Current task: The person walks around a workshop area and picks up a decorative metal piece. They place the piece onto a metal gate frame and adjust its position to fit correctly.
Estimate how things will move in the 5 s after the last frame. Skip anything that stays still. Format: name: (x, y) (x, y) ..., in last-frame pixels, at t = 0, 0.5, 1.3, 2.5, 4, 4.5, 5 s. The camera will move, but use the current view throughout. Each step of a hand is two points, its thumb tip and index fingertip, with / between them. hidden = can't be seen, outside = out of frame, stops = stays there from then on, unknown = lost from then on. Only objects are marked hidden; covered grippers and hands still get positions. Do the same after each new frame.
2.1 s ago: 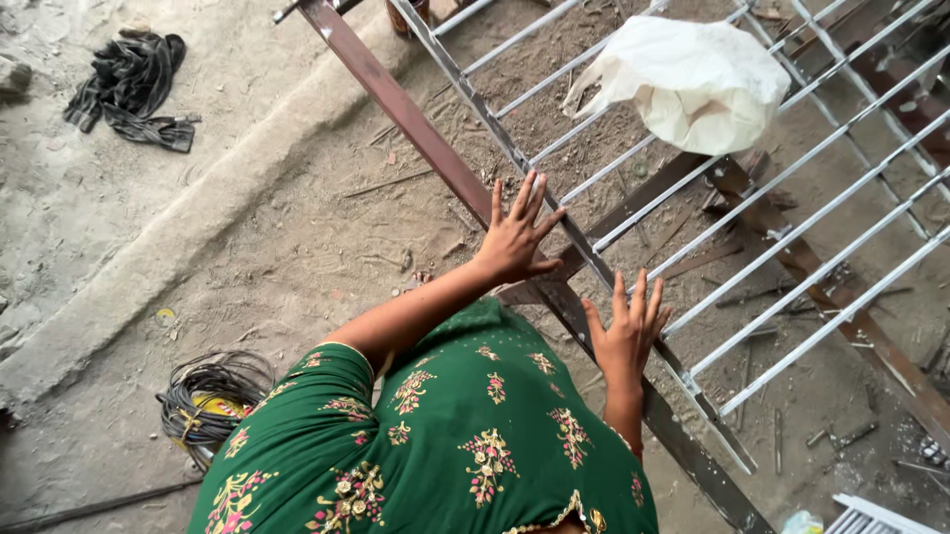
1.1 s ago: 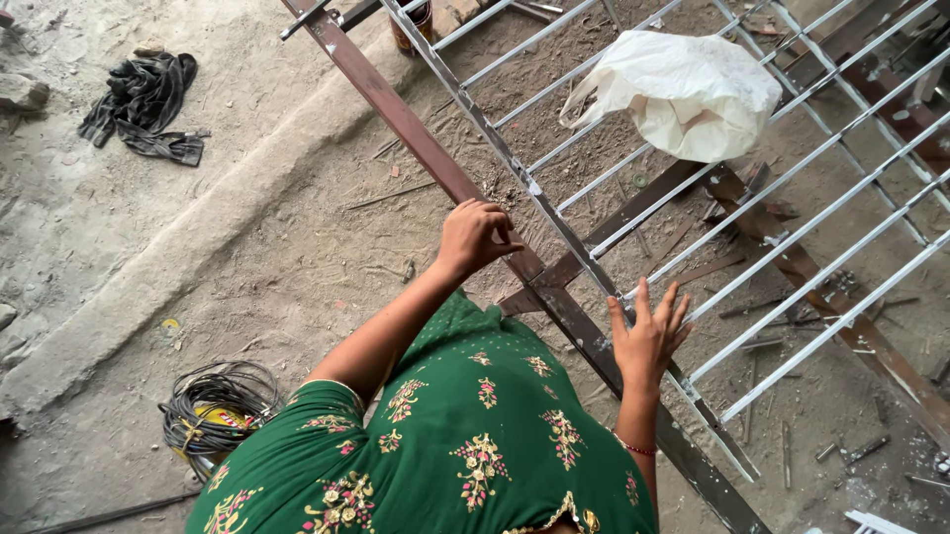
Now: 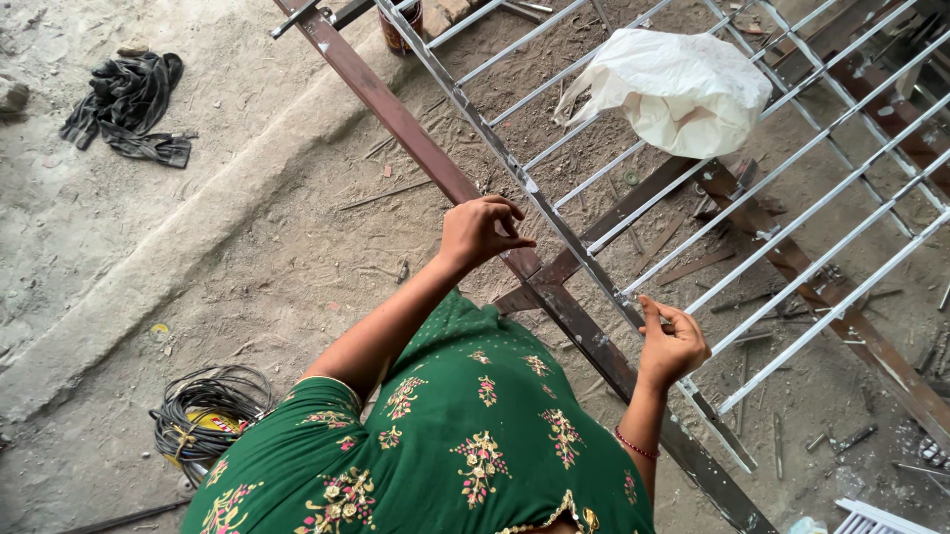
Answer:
left hand: (531, 241)/(509, 237) (519, 224)/(513, 223) (514, 220)/(522, 207) (555, 205)/(543, 199) (703, 314)/(708, 312) (667, 290)/(670, 287) unknown
right hand: (648, 297)/(655, 305) (655, 303)/(658, 337) (646, 310)/(665, 300) (656, 370)/(667, 366) outside outside outside

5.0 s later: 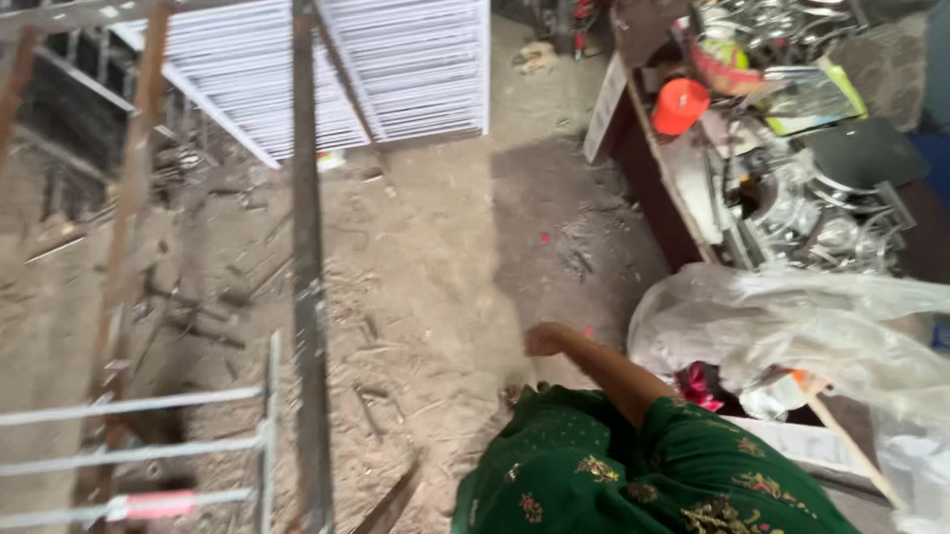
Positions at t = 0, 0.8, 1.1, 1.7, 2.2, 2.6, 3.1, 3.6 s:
decorative steel panel with flower motif: (779, 18) (779, 18) (779, 18) outside outside outside outside (438, 185)
right hand: (517, 356)/(519, 350) (636, 172)/(599, 189) (711, 123)/(672, 142) (804, 46)/(788, 81) (839, 27)/(826, 42) outside outside (432, 111)/(433, 112)

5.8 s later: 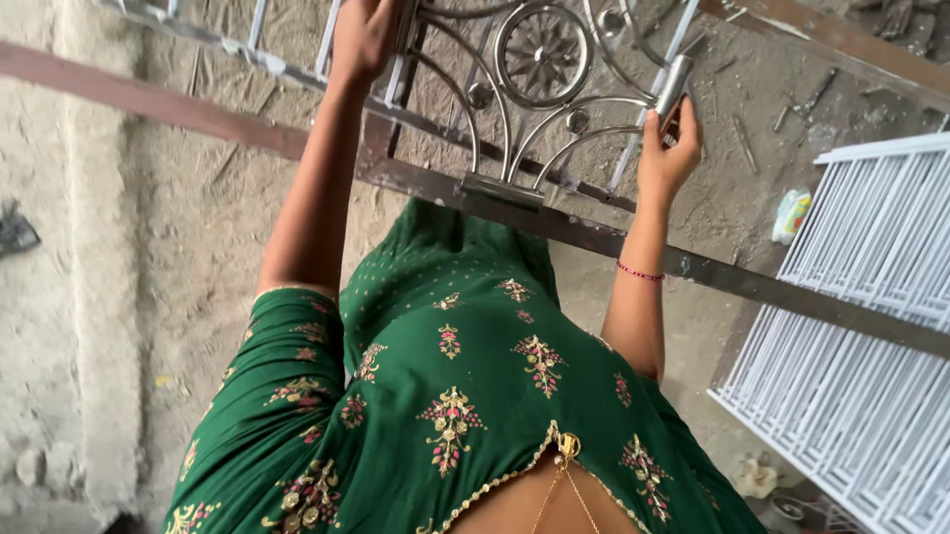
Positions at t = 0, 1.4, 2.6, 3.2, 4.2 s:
decorative steel panel with flower motif: (542, 53) (541, 68) (544, 60) (544, 67) (537, 89)
left hand: outside (421, 68)/(411, 2) (425, 30)/outside (431, 26)/outside (426, 52)/(407, 8)
right hand: (651, 104)/(686, 86) (538, 192)/(553, 183) (645, 112)/(679, 95) (647, 104)/(681, 85) (590, 210)/(642, 153)

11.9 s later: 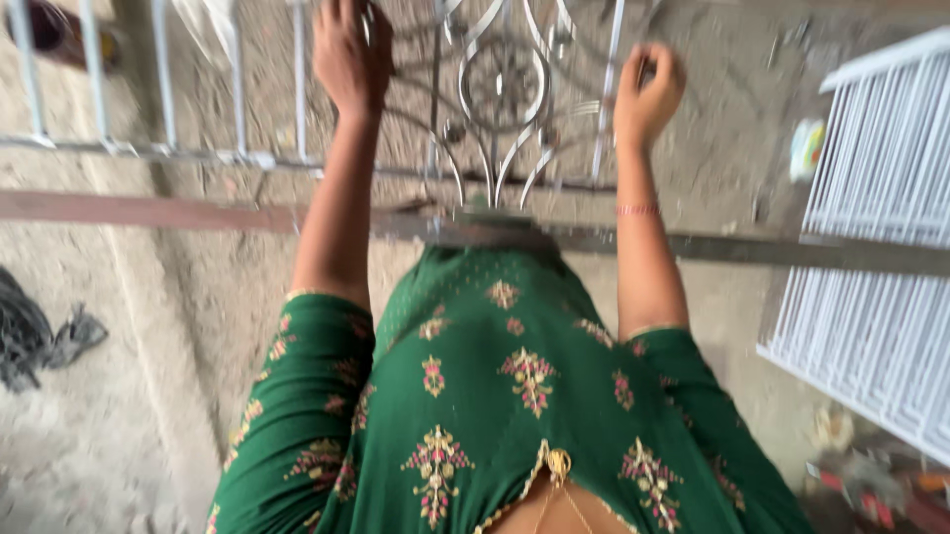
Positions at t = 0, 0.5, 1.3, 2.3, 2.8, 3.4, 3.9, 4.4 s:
left hand: outside outside (389, 7)/outside (461, 35)/outside (523, 96)/(494, 32) (523, 90)/(491, 28) (337, 90)/(333, 79) (379, 91)/(364, 73)
right hand: (635, 40)/(641, 41) (644, 57)/(647, 56) (637, 61)/(644, 59) (608, 61)/(633, 40) (511, 109)/(533, 57) (512, 100)/(548, 49) (652, 110)/(671, 95) (640, 104)/(637, 103)

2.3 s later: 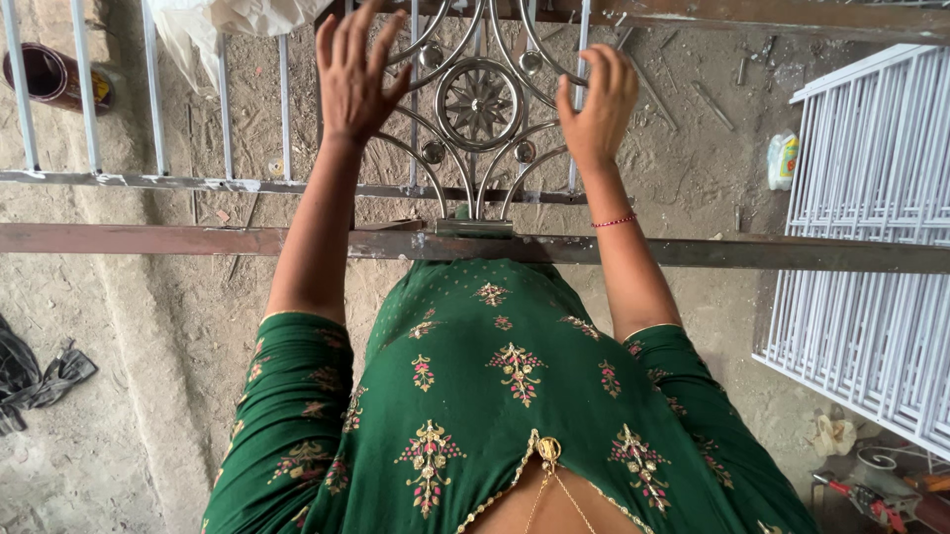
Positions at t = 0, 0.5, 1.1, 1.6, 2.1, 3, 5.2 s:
decorative steel panel with flower motif: (478, 104) (476, 102) (475, 104) (473, 104) (474, 104) (683, 112) hidden
left hand: (426, 48)/outside (488, 103)/(457, 45) (486, 96)/(453, 40) (313, 103)/(308, 94) (352, 102)/(338, 87) (565, 101)/(562, 88) unknown
right hand: (565, 68)/(586, 48) (479, 117)/(496, 68) (478, 107)/(507, 58) (612, 114)/(629, 100) (599, 108)/(598, 109) (820, 109)/(812, 124) unknown

